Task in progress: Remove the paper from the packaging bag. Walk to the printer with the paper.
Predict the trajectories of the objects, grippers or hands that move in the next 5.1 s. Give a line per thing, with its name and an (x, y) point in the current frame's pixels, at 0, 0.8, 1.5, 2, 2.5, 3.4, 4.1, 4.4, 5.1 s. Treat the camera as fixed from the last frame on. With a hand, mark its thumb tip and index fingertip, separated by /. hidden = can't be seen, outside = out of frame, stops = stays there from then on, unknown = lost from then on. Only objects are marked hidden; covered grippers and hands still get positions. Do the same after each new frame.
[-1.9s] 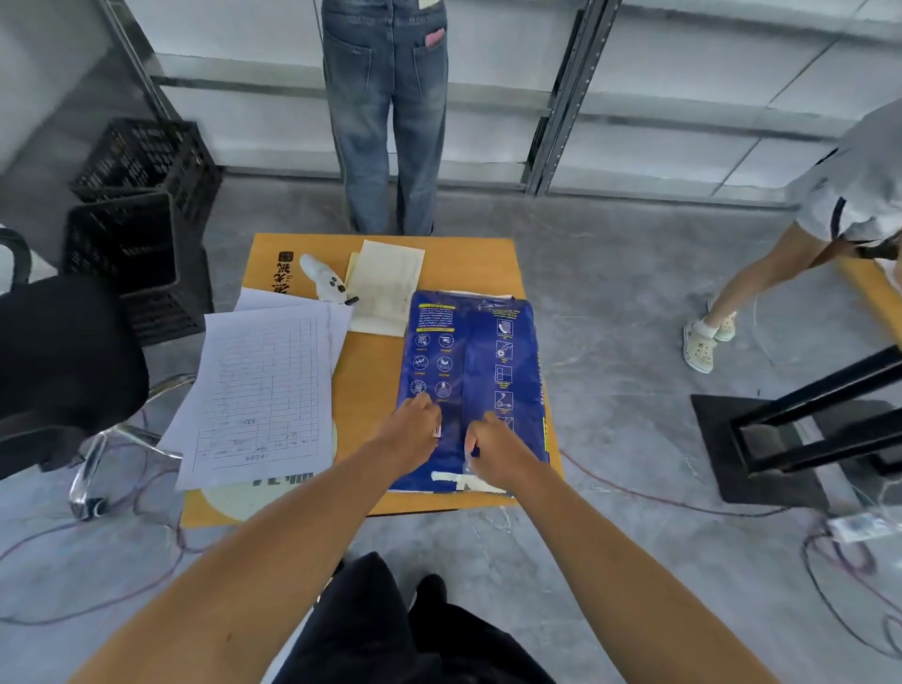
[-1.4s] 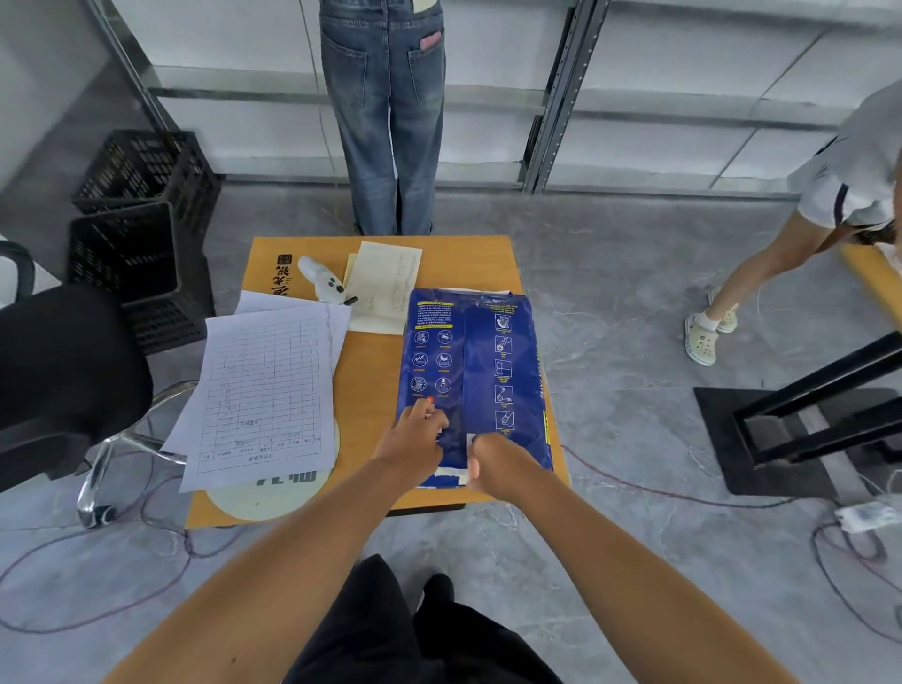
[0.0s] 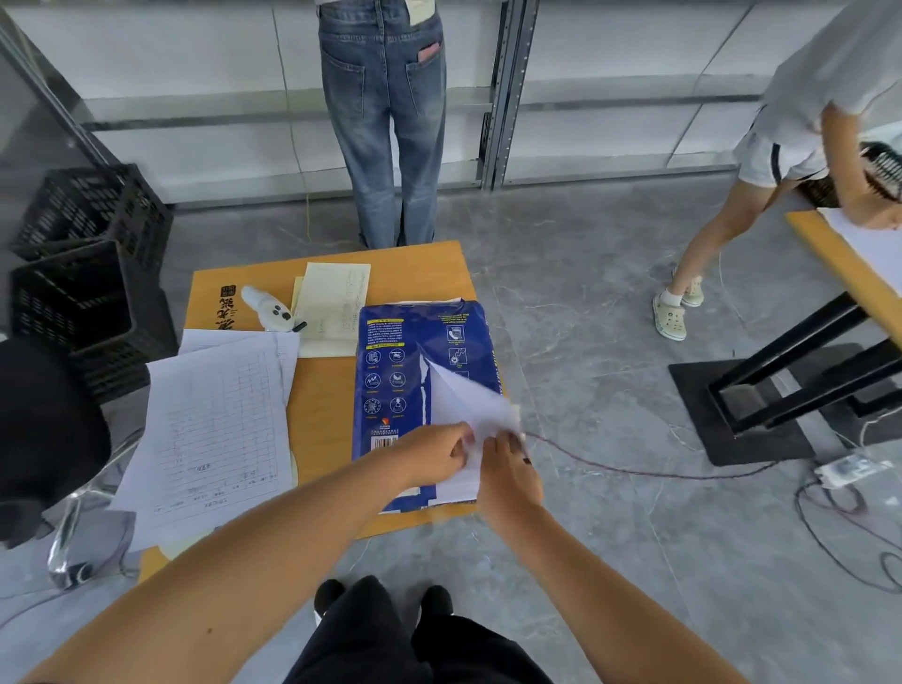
blue paper packaging bag: (431, 399) (428, 386) (427, 373) (427, 373) (427, 373) (427, 373) (427, 373) (427, 373) hidden
stack of blank white paper: (451, 477) (451, 477) (413, 449) (420, 457) (418, 466) (402, 498) outside outside hidden
left hand: (465, 454)/(473, 448) (350, 485)/(347, 475) (366, 493)/(360, 499) (343, 489)/(354, 496) (366, 495)/(358, 503) (363, 479)/(357, 491) (271, 637)/(272, 630) outside unknown
right hand: (493, 479)/(492, 441) (505, 476)/(493, 475) (487, 461)/(492, 471) (490, 487)/(496, 475) (482, 484)/(480, 481) (467, 464)/(468, 464) (442, 667)/(436, 647) outside unknown

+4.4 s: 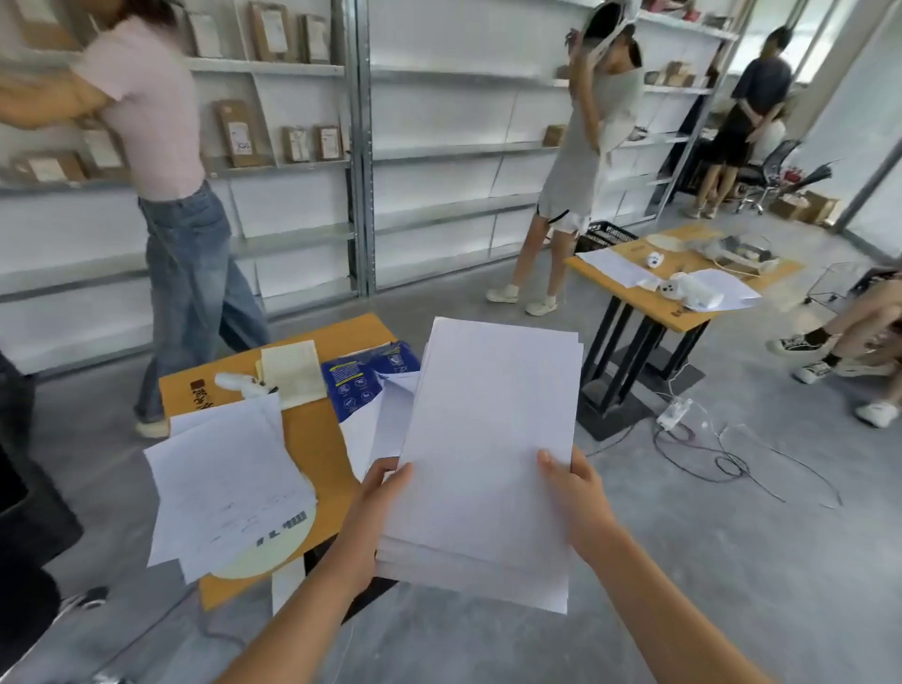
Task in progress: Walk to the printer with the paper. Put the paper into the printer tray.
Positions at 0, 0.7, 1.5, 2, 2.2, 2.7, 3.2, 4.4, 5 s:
stack of blank white paper: (488, 454) outside hidden hidden hidden hidden hidden hidden hidden
left hand: (412, 463)/(418, 467) outside unknown

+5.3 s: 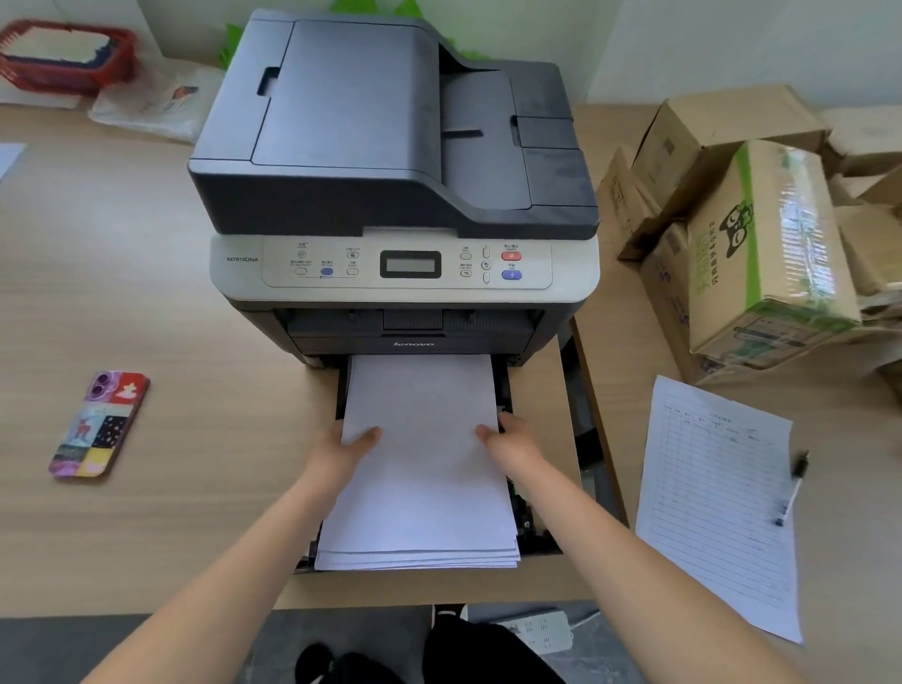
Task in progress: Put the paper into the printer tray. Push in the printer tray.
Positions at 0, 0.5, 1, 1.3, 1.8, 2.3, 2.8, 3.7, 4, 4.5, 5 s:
stack of blank white paper: (420, 456) (424, 442) (416, 464) (397, 474) (388, 486) (393, 483) (404, 507) stops
black printer paper tray: (519, 511) (519, 511) (519, 511) (519, 511) (519, 511) (519, 511) (428, 535) (430, 536) (428, 538) (424, 552) (415, 479)
left hand: (379, 428)/(373, 423) (383, 396)/(352, 381) (410, 526)/(377, 428) (409, 516)/(370, 437) (407, 508)/(372, 408) (381, 491)/(353, 403) (329, 474)/(329, 463) (322, 492)/(333, 454) (331, 505)/(346, 463) (389, 606)/(357, 468) (341, 492)/(333, 478)
right hand: (485, 426)/(485, 415) (477, 401)/(486, 382) (478, 418)/(498, 388) (450, 514)/(462, 439) (452, 507)/(473, 434) (462, 492)/(466, 423) (512, 456)/(513, 437) (527, 474)/(516, 441) (513, 481)/(506, 438) (447, 560)/(474, 446) (507, 531)/(470, 490)

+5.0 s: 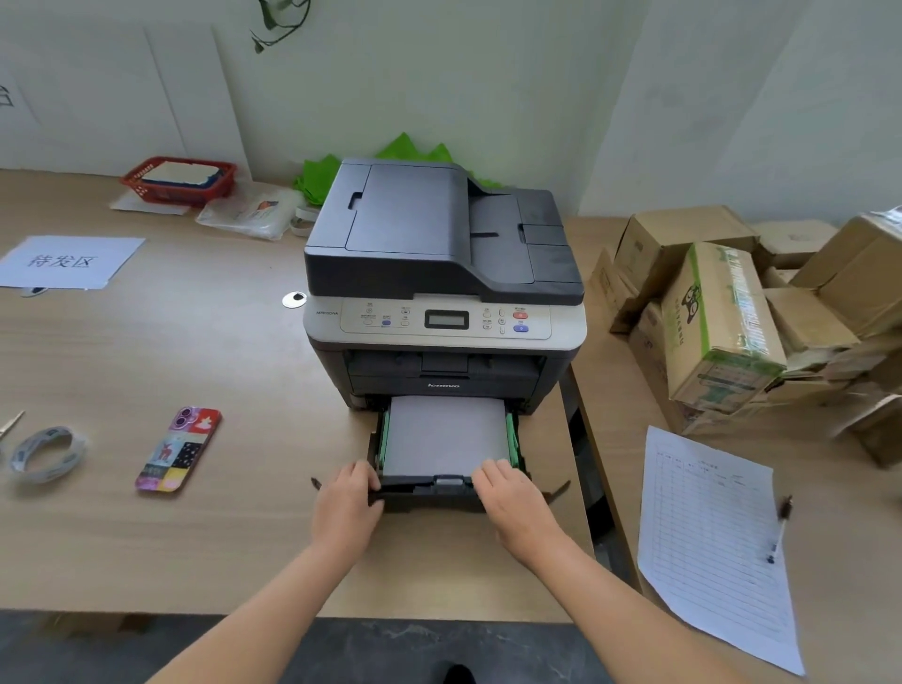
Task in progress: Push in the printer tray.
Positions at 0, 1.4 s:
black printer paper tray: (445, 488) (444, 400)
left hand: (381, 503)/(377, 488) (416, 422)/(405, 416)
right hand: (522, 544)/(489, 505) (487, 418)/(480, 409)

